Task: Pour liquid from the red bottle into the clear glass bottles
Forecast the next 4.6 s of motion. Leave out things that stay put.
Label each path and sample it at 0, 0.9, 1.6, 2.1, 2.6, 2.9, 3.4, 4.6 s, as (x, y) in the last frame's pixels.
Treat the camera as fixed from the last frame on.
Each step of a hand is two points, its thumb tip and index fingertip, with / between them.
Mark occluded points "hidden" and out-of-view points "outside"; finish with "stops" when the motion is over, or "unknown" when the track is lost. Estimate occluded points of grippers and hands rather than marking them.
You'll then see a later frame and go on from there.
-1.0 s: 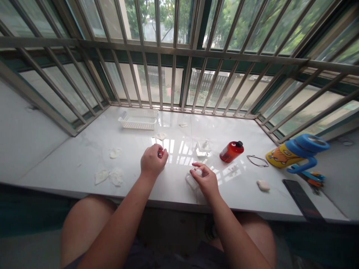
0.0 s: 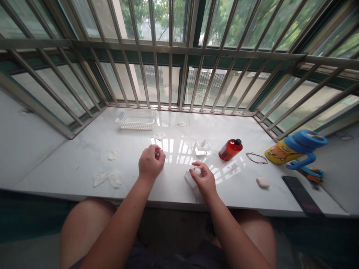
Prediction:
red bottle: (159, 157) (158, 157) (158, 157) (158, 157) (157, 167) (157, 158) stops
black bottle cap: (157, 154) (156, 153) (156, 153) (157, 153) (155, 164) (156, 154) stops
left hand: (160, 151)/(159, 151) (160, 151)/(160, 151) (160, 152)/(160, 151) (160, 151)/(160, 151) (160, 163)/(160, 163) (160, 151)/(159, 152) (161, 151)/(159, 151) (164, 152)/(154, 146)

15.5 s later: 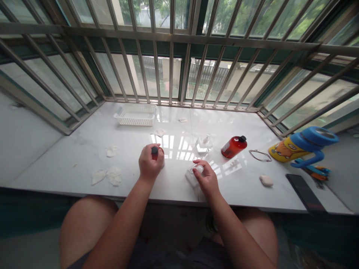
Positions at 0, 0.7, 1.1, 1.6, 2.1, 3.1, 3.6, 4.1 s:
white pump dispenser top: (199, 168) (199, 168) (199, 168) (199, 168) (196, 170) (193, 171) stops
left hand: (160, 151)/(159, 148) (159, 151)/(159, 148) (159, 151)/(159, 148) (159, 151)/(159, 148) (160, 151)/(159, 148) (160, 151)/(159, 148) (160, 151)/(156, 142) (155, 150)/(155, 146)
right hand: (194, 169)/(196, 168) (194, 169)/(197, 168) (194, 169)/(197, 168) (194, 169)/(198, 168) (193, 172)/(191, 169) (195, 174)/(190, 166) (190, 175)/(191, 165) (188, 176)/(191, 170)

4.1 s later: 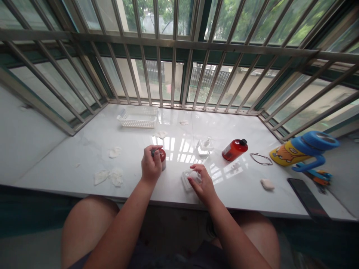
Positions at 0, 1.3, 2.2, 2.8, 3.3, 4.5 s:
red bottle: (161, 158) (172, 158) (173, 157) (216, 256) (244, 206) (229, 191)
black bottle cap: (153, 152) hidden (131, 159) stops
clear square glass bottle: (188, 180) (207, 176) (207, 176) (207, 176) (207, 176) (197, 192)
white pump dispenser top: (194, 174) (189, 185) (186, 183) (186, 183) hidden hidden
left hand: (158, 152)/(157, 148) (150, 155)/(151, 154) (181, 163)/(174, 150) outside/(233, 239) (218, 192)/(206, 162) (203, 206)/(199, 179)
right hand: (190, 178)/(193, 172) (194, 185)/(185, 177) (197, 195)/(192, 189) outside/(188, 222) (225, 212)/(236, 190) (232, 191)/(232, 176)

